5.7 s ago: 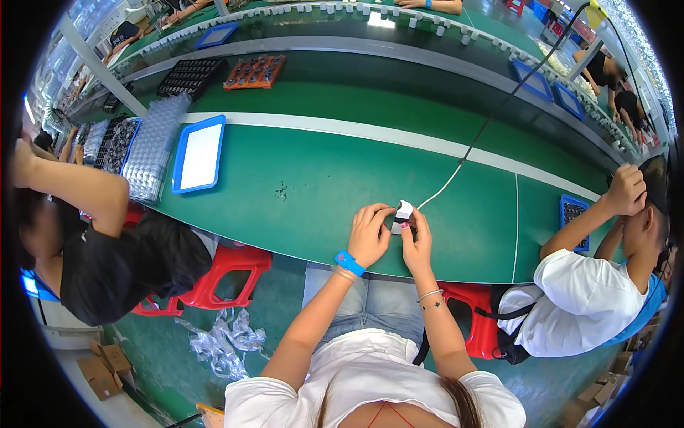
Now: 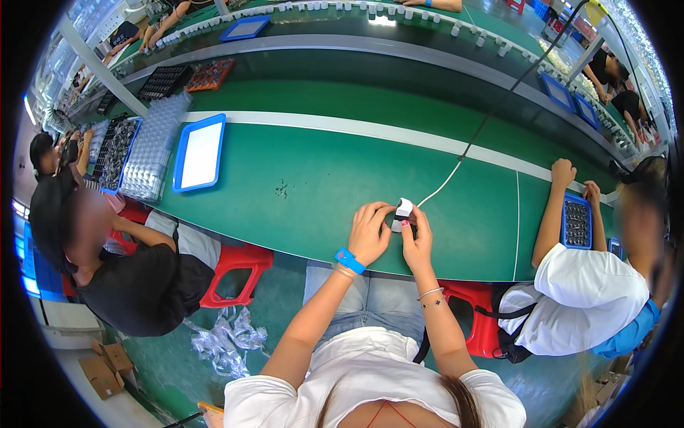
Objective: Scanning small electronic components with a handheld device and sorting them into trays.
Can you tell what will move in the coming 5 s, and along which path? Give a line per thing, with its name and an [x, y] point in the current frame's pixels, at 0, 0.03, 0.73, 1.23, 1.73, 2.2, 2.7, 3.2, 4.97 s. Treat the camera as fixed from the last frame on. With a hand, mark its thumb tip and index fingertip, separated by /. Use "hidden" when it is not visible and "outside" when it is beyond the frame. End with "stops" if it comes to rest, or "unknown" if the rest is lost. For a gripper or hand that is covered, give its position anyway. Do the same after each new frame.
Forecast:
white corded handheld device with black tape: [403, 213] [403, 213] [408, 211] [416, 211] [423, 213] [428, 214] [432, 214] stops
left hand: [384, 225]/[391, 208] [384, 225]/[391, 208] [402, 224]/[399, 207] [410, 225]/[406, 211] [418, 226]/[414, 212] unknown
right hand: [403, 222]/[407, 203] [404, 222]/[408, 203] [409, 223]/[412, 202] [415, 222]/[419, 205] [421, 222]/[425, 206] [426, 224]/[430, 207] [430, 225]/[434, 207] stops

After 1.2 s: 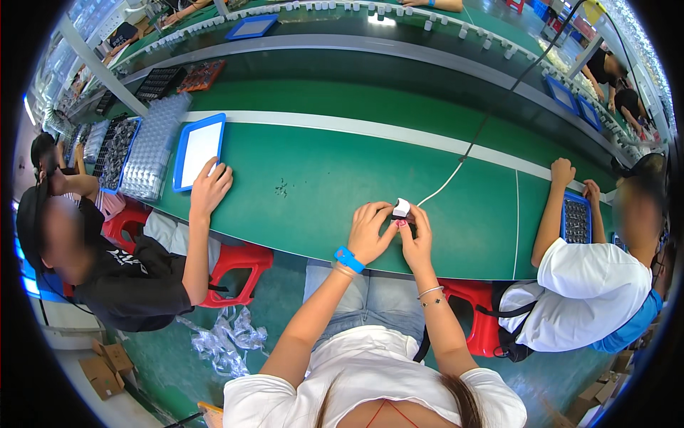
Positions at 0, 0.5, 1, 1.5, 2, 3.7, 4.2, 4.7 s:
white corded handheld device with black tape: [402, 210] [409, 212] [414, 213] [419, 213] [422, 213] [423, 210] [424, 210] [468, 227]
right hand: [400, 221]/[405, 204] [407, 222]/[411, 204] [412, 223]/[416, 206] [417, 224]/[421, 206] [420, 225]/[424, 206] [421, 221]/[425, 203] [421, 221]/[426, 203] [466, 233]/[470, 219]

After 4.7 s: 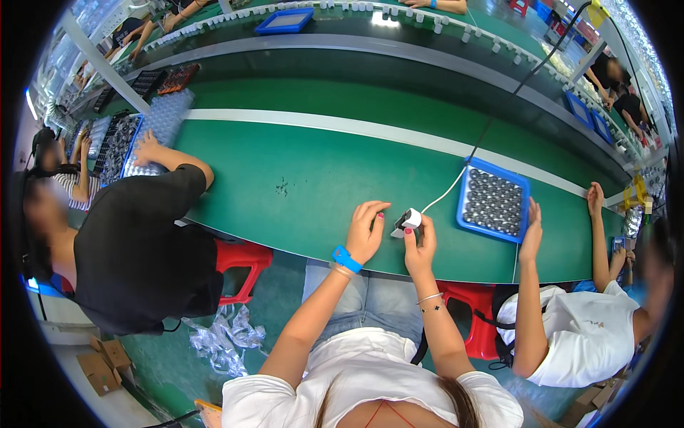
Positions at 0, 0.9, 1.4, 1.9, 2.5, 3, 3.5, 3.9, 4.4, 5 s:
white corded handheld device with black tape: [407, 223] [491, 263] [499, 255] [483, 222] [461, 187] [470, 223] [481, 223] [464, 238] [480, 236] [467, 244]
blue tray of round components: [493, 201] [485, 202] [446, 207] [413, 232] [399, 246] stops
left hand: [382, 217]/[388, 206] [452, 161]/[452, 157] [388, 209]/[387, 202] [405, 292]/[400, 285] [447, 319]/[448, 322] [438, 228]/[438, 223] [437, 228]/[438, 223] [435, 246]/[436, 238] stops
right hand: [404, 229]/[411, 215] [492, 271]/[499, 254] [497, 260]/[505, 251] [485, 227]/[491, 216] [465, 192]/[464, 177] [469, 230]/[473, 212] [485, 229]/[490, 213] [463, 246]/[468, 228] [484, 243]/[489, 226] unknown

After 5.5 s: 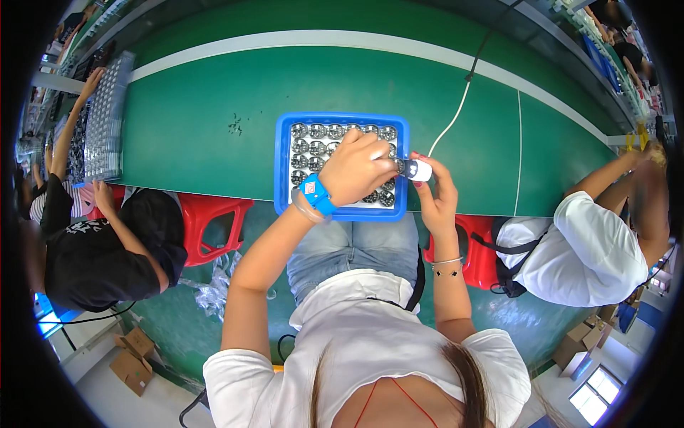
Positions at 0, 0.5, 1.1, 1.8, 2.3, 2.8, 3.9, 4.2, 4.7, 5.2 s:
white corded handheld device with black tape: [416, 170] [442, 175] [420, 191] [432, 203] [442, 202] [399, 215] [401, 192] [433, 178] [412, 175] [433, 162]
left hand: [391, 178]/[388, 172] [388, 178]/[388, 172] [390, 196]/[389, 190] [386, 212]/[384, 205] [385, 215]/[386, 210] [374, 216]/[375, 211] [375, 196]/[372, 191] [371, 195]/[368, 191] [375, 178]/[375, 171] [375, 178]/[372, 172]
right hand: [415, 179]/[420, 158] [446, 184]/[454, 162] [419, 200]/[424, 178] [428, 212]/[438, 190] [444, 213]/[452, 189] [398, 222]/[402, 201] [402, 203]/[405, 179] [439, 186]/[444, 162] [409, 187]/[414, 162] [437, 171]/[443, 148]

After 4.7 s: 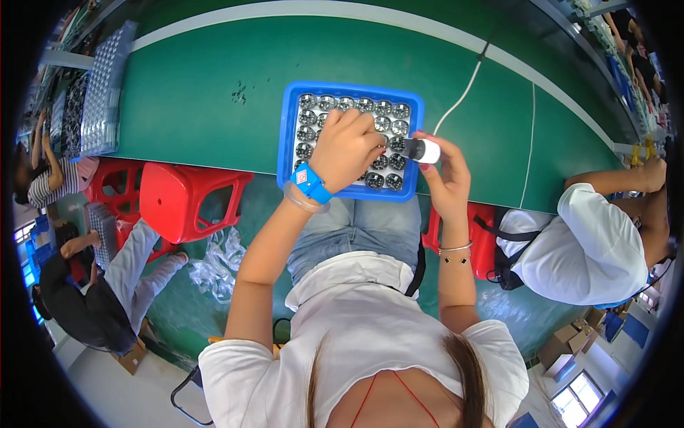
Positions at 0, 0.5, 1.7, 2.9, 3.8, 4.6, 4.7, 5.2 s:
white corded handheld device with black tape: [422, 151] [444, 139] [429, 108] [403, 103] [392, 119] [407, 134] [407, 134] [432, 132]
left hand: [383, 152]/[384, 145] [384, 151]/[381, 146] [388, 115]/[384, 106] [379, 116]/[376, 110] [366, 129]/[361, 123] [362, 147]/[362, 136] stops
right hand: [419, 163]/[425, 137] [449, 148]/[455, 125] [431, 120]/[436, 98] [404, 118]/[409, 92] [391, 132]/[394, 109] [408, 146]/[416, 121] [407, 146]/[415, 122] [435, 141]/[442, 120]

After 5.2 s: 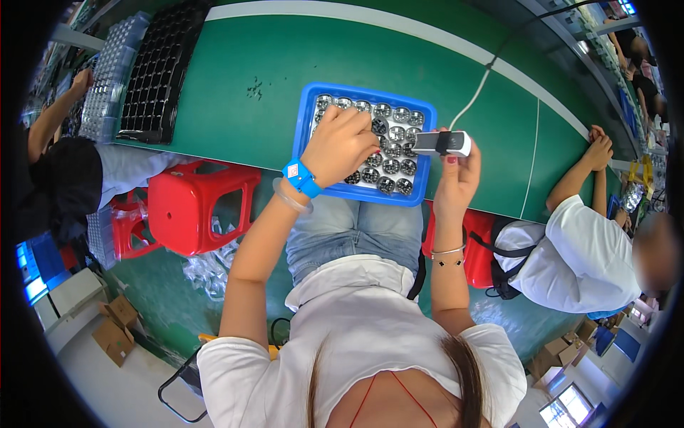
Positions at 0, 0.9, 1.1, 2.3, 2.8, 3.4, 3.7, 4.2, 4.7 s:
white corded handheld device with black tape: [444, 143] [432, 165] [426, 171] [405, 186] [383, 188] [402, 170] [386, 169] [413, 149] [387, 152]
left hand: [376, 153]/[372, 147] [374, 172]/[373, 164] [370, 180]/[369, 171] [354, 191]/[353, 182] [359, 192]/[359, 183] [356, 179]/[352, 173] [359, 173]/[358, 166] [360, 169]/[356, 163] [364, 158]/[361, 153]
right hand: [446, 153]/[454, 132] [435, 175]/[444, 153] [426, 183]/[436, 159] [403, 197]/[410, 173] [387, 198]/[390, 174] [401, 182]/[409, 157] [389, 181]/[391, 155] [416, 161]/[425, 136] [390, 161]/[392, 137]

